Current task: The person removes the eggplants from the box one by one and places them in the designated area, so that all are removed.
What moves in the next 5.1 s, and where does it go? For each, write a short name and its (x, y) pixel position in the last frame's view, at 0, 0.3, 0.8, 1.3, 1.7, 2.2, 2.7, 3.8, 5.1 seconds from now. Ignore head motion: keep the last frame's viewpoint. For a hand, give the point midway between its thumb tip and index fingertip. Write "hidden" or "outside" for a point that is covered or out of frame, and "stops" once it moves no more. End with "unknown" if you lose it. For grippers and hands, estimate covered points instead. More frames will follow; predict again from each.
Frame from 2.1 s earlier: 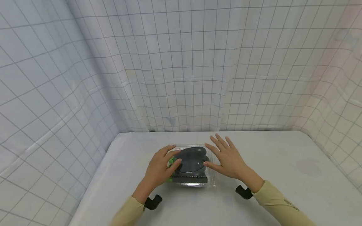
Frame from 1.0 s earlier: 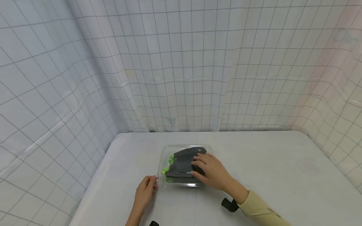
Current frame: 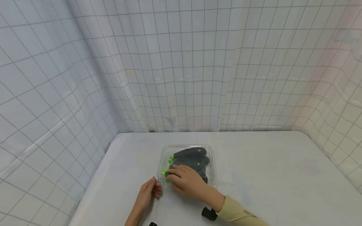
right hand: (164, 182) (161, 184) (159, 185) (159, 186) (160, 184) (160, 182) (160, 182) (160, 183) (182, 187)

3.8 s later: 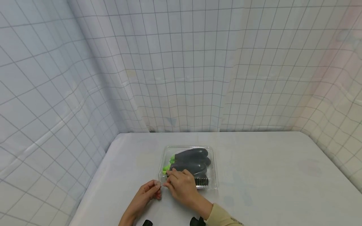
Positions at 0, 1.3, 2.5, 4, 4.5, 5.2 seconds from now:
left hand: (155, 186) (155, 185) (165, 189) (196, 189) (199, 189) (199, 190)
right hand: (161, 183) (183, 187) (203, 189) (204, 190) (207, 190) (207, 187)

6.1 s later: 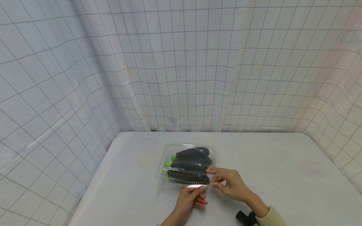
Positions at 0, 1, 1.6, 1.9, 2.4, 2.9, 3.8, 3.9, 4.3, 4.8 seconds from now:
clear plastic clamshell box: (188, 166) (190, 166) (191, 165) (190, 165) (191, 164) (190, 162) (190, 158) stops
left hand: (199, 188) (195, 187) (168, 184) (159, 182) (160, 184) (160, 187) stops
right hand: (206, 184) (208, 183) (211, 180) (211, 177) (213, 161) (215, 138) (211, 111) (210, 110) (210, 112) (214, 117)

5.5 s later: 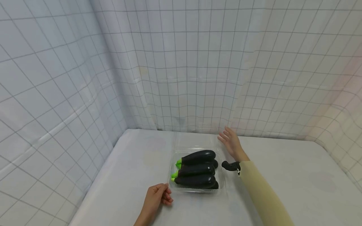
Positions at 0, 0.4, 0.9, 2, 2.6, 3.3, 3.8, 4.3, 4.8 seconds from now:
right hand: (221, 128) (221, 129) (220, 131) (202, 139) (188, 168) (186, 182) stops

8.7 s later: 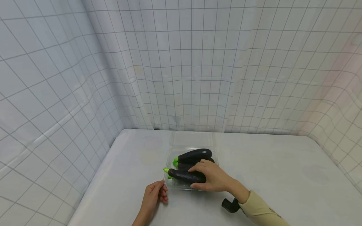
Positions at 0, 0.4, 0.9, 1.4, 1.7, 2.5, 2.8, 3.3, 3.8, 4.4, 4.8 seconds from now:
dark eggplant with green stem: (188, 176) (187, 175) (187, 175) (188, 173) (189, 173) (190, 171) (190, 170) (191, 169) (195, 165) (203, 158) (211, 154)
right hand: (184, 179) (184, 179) (184, 179) (185, 177) (185, 177) (187, 175) (187, 175) (189, 174) (192, 170) (198, 163) (205, 156)

